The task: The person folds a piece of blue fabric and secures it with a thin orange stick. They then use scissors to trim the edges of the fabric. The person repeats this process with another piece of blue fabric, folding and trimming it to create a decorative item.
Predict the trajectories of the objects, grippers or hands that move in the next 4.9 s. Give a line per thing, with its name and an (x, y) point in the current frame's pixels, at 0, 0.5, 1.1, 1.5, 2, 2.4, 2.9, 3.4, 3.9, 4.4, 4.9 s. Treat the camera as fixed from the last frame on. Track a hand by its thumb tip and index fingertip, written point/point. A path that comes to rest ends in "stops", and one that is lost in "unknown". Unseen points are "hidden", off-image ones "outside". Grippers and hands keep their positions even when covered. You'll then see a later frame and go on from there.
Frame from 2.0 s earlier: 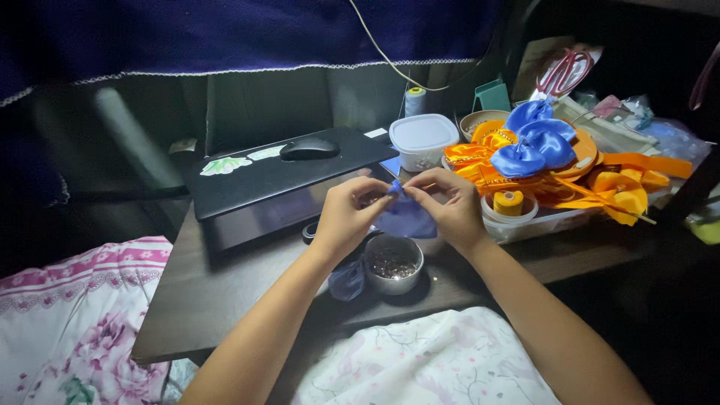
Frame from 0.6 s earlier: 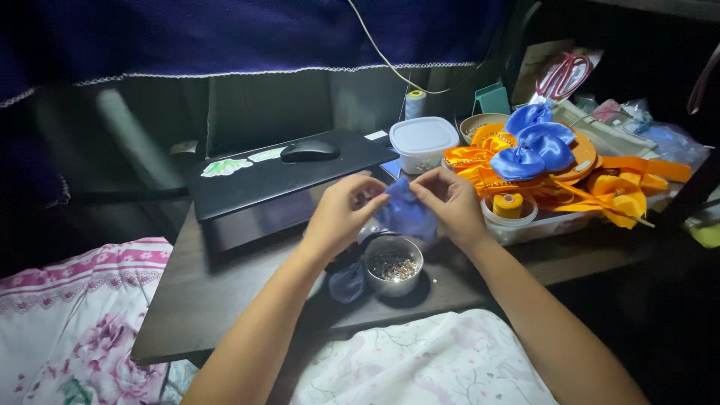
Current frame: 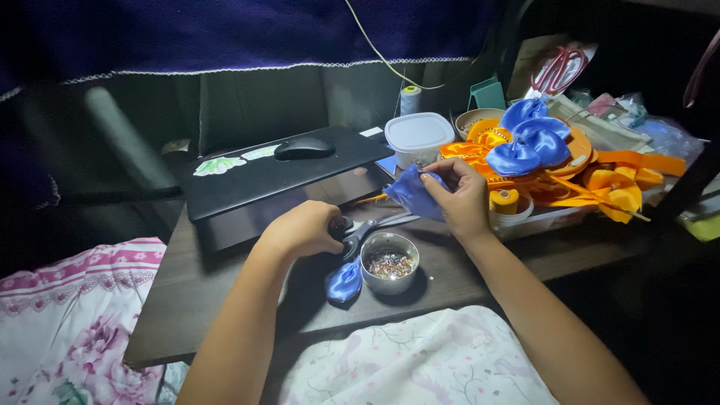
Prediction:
blue satin fabric piece: (415, 192) (431, 180) (432, 183) (429, 187) (432, 189) (432, 188) (431, 187) stops
black-handled scissors: (362, 231) (359, 203) (361, 181) (364, 185) (364, 184) (364, 182) (363, 183) (365, 182) (363, 184) (363, 181) (352, 212)
left hand: (338, 250)/(340, 223) (335, 228)/(334, 200) (331, 218)/(332, 178) (337, 219)/(337, 183) (337, 217)/(338, 182) (336, 217)/(337, 182) (334, 215)/(335, 183) (337, 213)/(337, 183) (334, 217)/(335, 185) (334, 209)/(335, 181) (317, 232)/(329, 209)
right hand: (423, 178)/(426, 170) (442, 165)/(450, 161) (444, 164)/(454, 160) (439, 168)/(447, 164) (435, 170)/(445, 168) (437, 168)/(448, 168) (434, 169)/(447, 169) (434, 171)/(445, 171) (428, 174)/(438, 174) (435, 171)/(444, 171) (442, 164)/(444, 149)

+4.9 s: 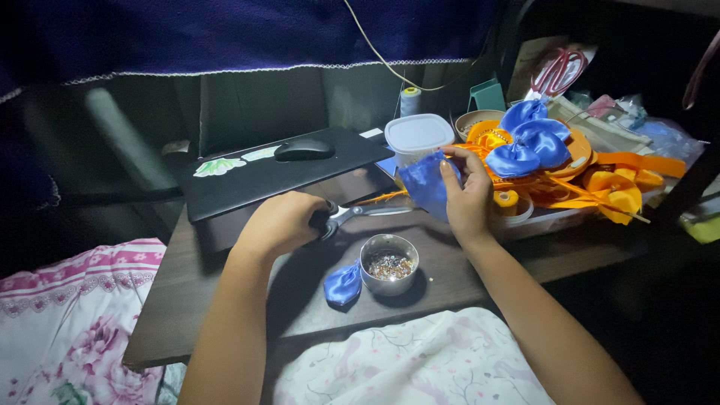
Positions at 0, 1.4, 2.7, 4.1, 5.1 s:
blue satin fabric piece: (426, 186) (389, 189) (389, 189) (390, 179) (385, 198)
black-handled scissors: (351, 213) (361, 228) (305, 233) stops
left hand: (317, 233)/(329, 210) (332, 226)/(342, 213) (373, 210)/(374, 177) (392, 208)/(387, 198) (374, 186)/(377, 180)
right hand: (442, 164)/(443, 149) (419, 186)/(415, 174) (404, 195)/(400, 180) (404, 194)/(396, 170) (408, 191)/(404, 176)

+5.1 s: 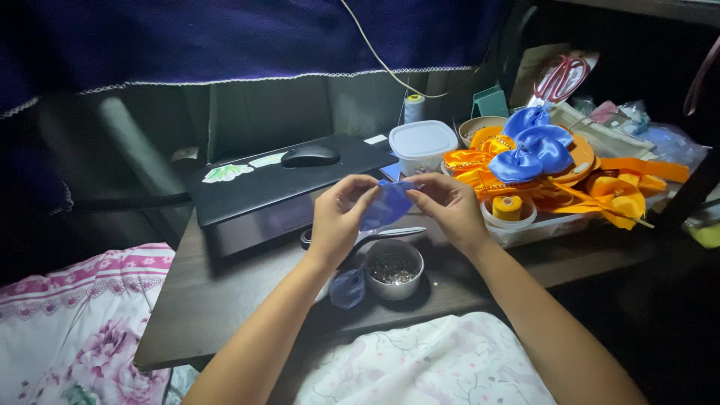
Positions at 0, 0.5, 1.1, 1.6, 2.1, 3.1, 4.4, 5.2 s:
blue satin fabric piece: (387, 204) (393, 216) (395, 214) (395, 216) (397, 214) (404, 204) (394, 202) (400, 204)
left hand: (376, 193)/(379, 186) (387, 200)/(386, 185) (389, 199)/(384, 192) (384, 195)/(380, 190) (385, 196)/(385, 195) (380, 201)/(383, 186) (378, 199)/(377, 185) (392, 212)/(390, 195)
right hand: (410, 197)/(406, 182) (407, 203)/(406, 198) (408, 201)/(407, 196) (405, 203)/(405, 200) (404, 202)/(406, 199) (418, 188)/(418, 186) (415, 194)/(412, 178) (413, 203)/(413, 191)

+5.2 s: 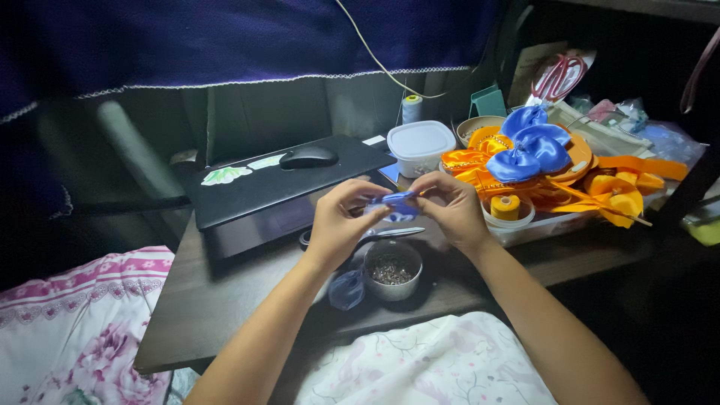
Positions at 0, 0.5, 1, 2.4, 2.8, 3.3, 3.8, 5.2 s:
blue satin fabric piece: (398, 205) (392, 211) (395, 217) (397, 205) (396, 204) (398, 204) (400, 204) (512, 133)
blue satin fabric piece: (513, 166) (513, 166) (513, 166) (513, 166) (513, 166) (513, 166) (513, 166) (552, 150)
left hand: (391, 213)/(388, 196) (384, 212)/(382, 201) (392, 211)/(390, 204) (379, 203)/(375, 181) (379, 198)/(375, 181) (374, 197)/(375, 193) (373, 195)/(376, 185) (481, 129)/(489, 115)
right hand: (411, 204)/(412, 192) (407, 206)/(403, 195) (405, 207)/(403, 195) (416, 191)/(415, 187) (419, 186)/(415, 185) (423, 189)/(418, 182) (424, 185)/(418, 182) (551, 150)/(560, 129)

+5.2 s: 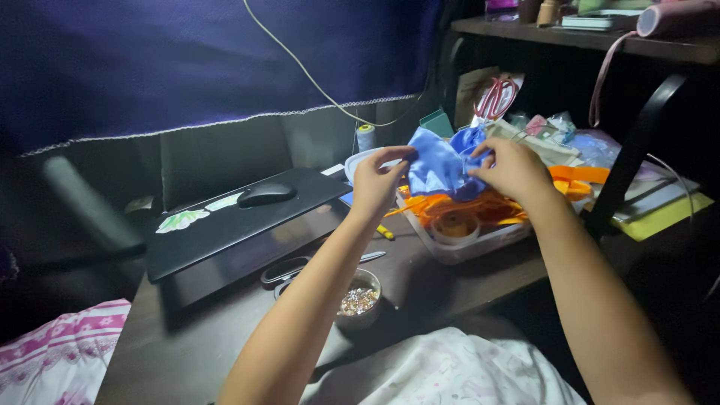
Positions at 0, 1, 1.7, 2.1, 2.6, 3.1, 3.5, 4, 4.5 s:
blue satin fabric piece: (435, 164) hidden (429, 183) stops
blue satin fabric piece: (298, 327) (298, 327) (298, 327) (297, 328) (311, 250) (334, 247) (345, 237) stops
blue satin fabric piece: (474, 175) (414, 173) (346, 243) (355, 263) (354, 270) stops
left hand: (408, 162)/(414, 150) (327, 235)/(327, 230) (288, 292)/(300, 264) (300, 320)/(297, 299) (310, 253)/(302, 241) (325, 236)/(322, 237) (302, 278)/(301, 258) (317, 248)/(320, 241) (322, 231)/(328, 234)
right hand: (472, 176)/(477, 157) (420, 162)/(415, 144) (358, 236)/(342, 234) (359, 250)/(345, 244) (337, 243)/(332, 228) (343, 237)/(340, 230) (351, 222)/(344, 221) (347, 230)/(346, 218) (339, 241)/(340, 231)

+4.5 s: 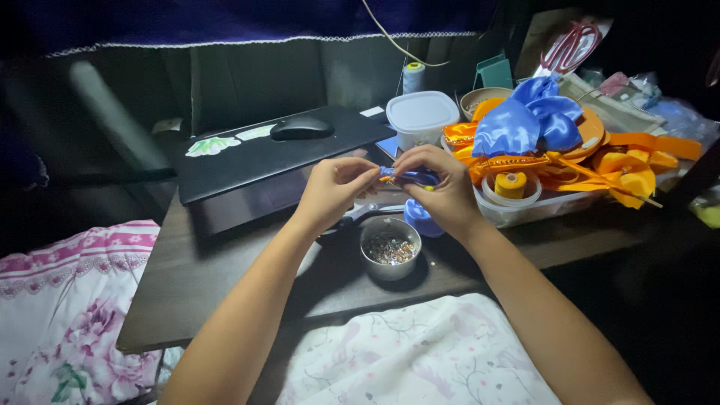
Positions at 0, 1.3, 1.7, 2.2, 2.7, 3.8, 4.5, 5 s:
black-handled scissors: (364, 210) (364, 210) (364, 210) (364, 210) (366, 215) (363, 182) (363, 157) (363, 161)
blue satin fabric piece: (409, 178) (407, 196) (405, 197) (409, 195) (415, 189) (436, 167) (444, 161) (443, 162)
left hand: (377, 173)/(381, 177) (380, 180)/(381, 172) (381, 191)/(380, 183) (380, 177)/(379, 170) (344, 234)/(350, 206) (342, 210)/(334, 185) (335, 195)/(333, 161) (332, 195)/(333, 166)
right hand: (396, 186)/(399, 174) (397, 180)/(400, 175) (395, 185)/(397, 179) (398, 183)/(400, 169) (409, 171)/(403, 160) (432, 150)/(427, 143) (443, 145)/(443, 136) (440, 145)/(442, 139)

